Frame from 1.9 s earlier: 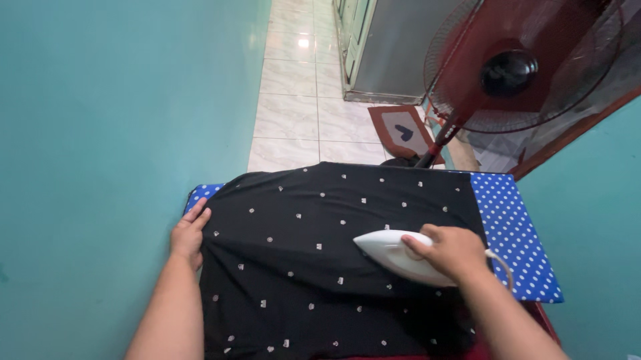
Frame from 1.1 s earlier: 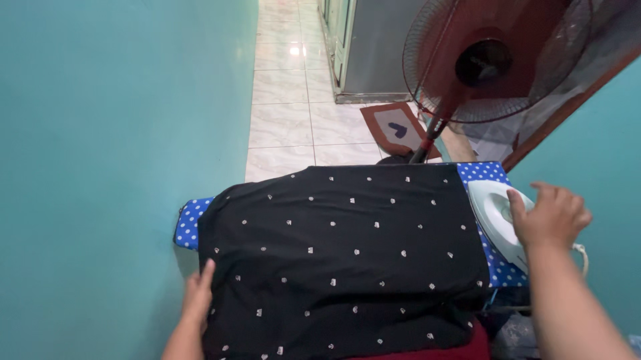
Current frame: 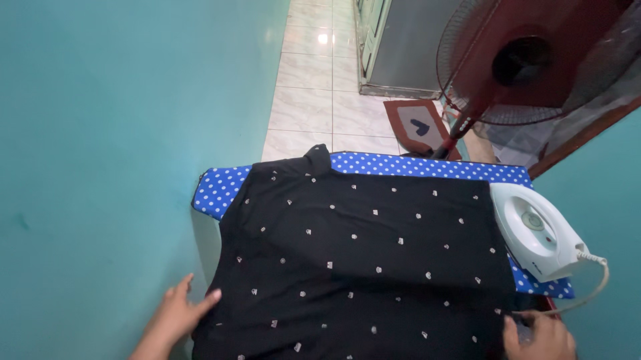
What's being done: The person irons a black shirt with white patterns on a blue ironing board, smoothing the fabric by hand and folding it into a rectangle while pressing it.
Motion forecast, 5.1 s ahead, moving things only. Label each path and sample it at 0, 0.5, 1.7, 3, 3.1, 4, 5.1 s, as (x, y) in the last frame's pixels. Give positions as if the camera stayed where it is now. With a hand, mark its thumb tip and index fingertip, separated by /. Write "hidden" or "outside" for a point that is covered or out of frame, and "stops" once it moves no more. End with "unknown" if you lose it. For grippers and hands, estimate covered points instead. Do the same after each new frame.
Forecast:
white clothes iron: (536, 230) (515, 220) (288, 197) (269, 194) (278, 186) (364, 242) (379, 250)
black shirt with white patterns: (356, 268) (351, 253) (340, 238) (346, 236) (347, 236) (348, 248) (351, 242)
left hand: (217, 295)/(187, 273) (222, 211)/(211, 215) (245, 185)/(247, 172) (209, 214)/(215, 224) (208, 214)/(214, 225) (205, 213)/(198, 219) (304, 166)/(292, 144)
right hand: (510, 320)/(528, 314) (521, 213)/(551, 215) (288, 191)/(312, 186) (257, 183)/(286, 176) (262, 170)/(291, 168) (361, 236)/(376, 222) (454, 167)/(465, 161)

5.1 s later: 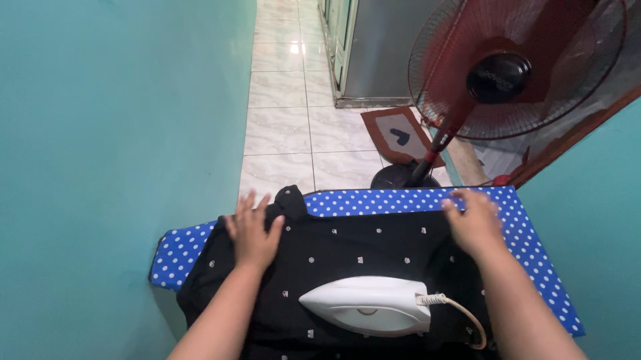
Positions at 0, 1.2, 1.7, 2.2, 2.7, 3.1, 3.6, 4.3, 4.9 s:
white clothes iron: (371, 305) (341, 243) (347, 225) (408, 238) (369, 272) (406, 281) (517, 257) (531, 267) (531, 267)
black shirt with white patterns: (346, 285) (346, 285) (346, 285) (346, 285) (346, 285) (346, 285) (346, 285) (326, 283) (329, 277)
left hand: (281, 218)/(267, 194) (256, 245)/(237, 223) (261, 243)/(240, 222) (259, 242)/(237, 220) (260, 242)/(238, 220) (260, 240)/(238, 218) (252, 243)/(226, 223) (210, 180)/(199, 177) (215, 307)/(176, 290)
right hand: (443, 207)/(454, 198) (324, 229)/(352, 221) (330, 209)/(357, 210) (394, 220)/(419, 216) (359, 266)/(381, 252) (391, 270)/(420, 264) (523, 223)/(551, 238) (458, 186)/(460, 187) (448, 299)/(460, 273)

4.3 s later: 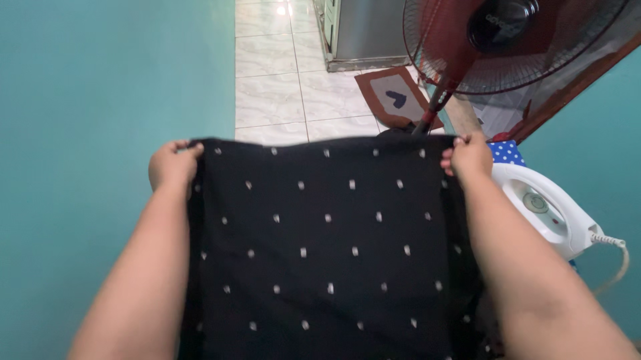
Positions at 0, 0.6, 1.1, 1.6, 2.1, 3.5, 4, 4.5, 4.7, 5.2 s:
white clothes iron: (541, 210) (541, 210) (541, 210) (541, 210) (541, 210) (541, 210) (519, 198) (330, 255) (301, 259) (243, 270)
black shirt with white patterns: (329, 245) (331, 238) (336, 243) (347, 251) (337, 213) (337, 216) (331, 213) (330, 212) (340, 215) (330, 214)
left hand: (201, 148)/(189, 146) (219, 276)/(178, 261) (195, 343)/(199, 347) outside (158, 180)/(193, 176) (176, 270)/(174, 270) (176, 267)/(177, 265) (179, 263)/(178, 258) (182, 264)/(177, 258) (181, 262)/(173, 256)
right hand: (456, 139)/(458, 140) (449, 250)/(460, 224) (474, 283)/(479, 283) (527, 286)/(527, 284) (489, 193)/(476, 191) (485, 242)/(501, 246) (518, 190)/(555, 181) (332, 250)/(349, 222) (285, 244)/(316, 234) (232, 260)/(265, 238)

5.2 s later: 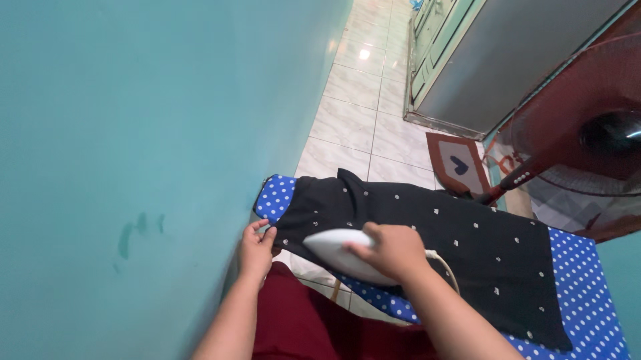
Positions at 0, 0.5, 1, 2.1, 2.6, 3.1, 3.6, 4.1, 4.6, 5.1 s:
white clothes iron: (354, 255) (336, 237) (324, 235) (438, 275) (534, 296) (540, 300) (518, 322) (505, 300) (521, 302) (533, 307)
black shirt with white patterns: (421, 240) (423, 253) (417, 251) (421, 241) stops
left hand: (275, 229)/(267, 221) (273, 230)/(265, 222) (267, 229)/(258, 220) (321, 229)/(313, 212) (374, 253)/(361, 221) stops
right hand: (345, 243)/(369, 237) (323, 223)/(350, 223) (309, 224)/(336, 218) (431, 258)/(455, 266) (538, 277)/(566, 277) (542, 284)/(565, 288) (521, 315)/(541, 303) (500, 291)/(521, 289) (521, 290)/(547, 293) (536, 301)/(565, 300)

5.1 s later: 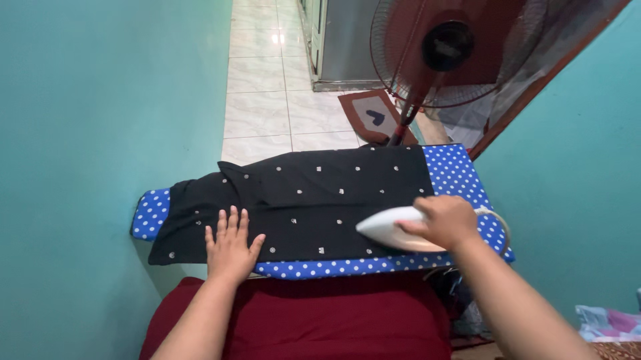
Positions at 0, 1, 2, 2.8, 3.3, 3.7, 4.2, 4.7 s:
white clothes iron: (403, 228) (402, 221) (402, 221) (402, 221) (400, 243) (404, 239) (372, 243) (414, 221)
right hand: (397, 222)/(421, 212) (462, 231)/(463, 230) (438, 247)/(452, 248) (436, 211)/(449, 215) (399, 231)/(423, 227) (405, 224)/(426, 223) (374, 224)/(395, 227) (421, 200)/(441, 206)

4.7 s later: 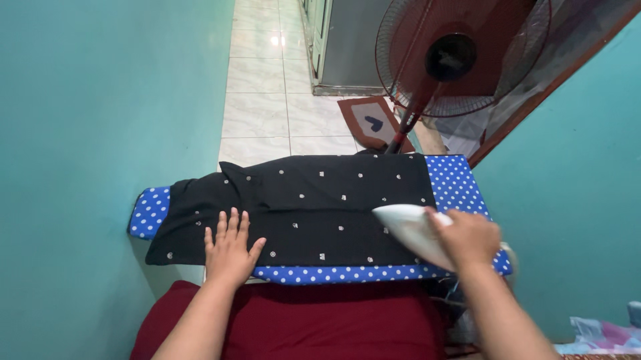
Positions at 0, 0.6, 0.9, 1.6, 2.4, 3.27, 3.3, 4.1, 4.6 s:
white clothes iron: (419, 233) (490, 231) (490, 231) (490, 231) (490, 231) (490, 231) (490, 231) (384, 194) (228, 220)
black shirt with white patterns: (301, 212) (315, 216) (315, 223) (319, 224) (310, 221) (312, 217) (312, 217) (302, 222) (303, 220)
left hand: (263, 240)/(243, 212) (192, 244)/(157, 255) (171, 250)/(170, 250) (176, 226)/(217, 228) (199, 205)/(206, 210) (214, 215)/(188, 201) (208, 214)/(181, 201) (207, 254)/(174, 257) (202, 258)/(168, 258)
right hand: (427, 213)/(447, 220) (454, 238)/(469, 250) (445, 251)/(468, 250) (270, 200)/(278, 198) (266, 231)/(271, 216) (278, 237)/(300, 196) (285, 230)/(304, 188) (395, 181)/(416, 177) (215, 211)/(250, 202)

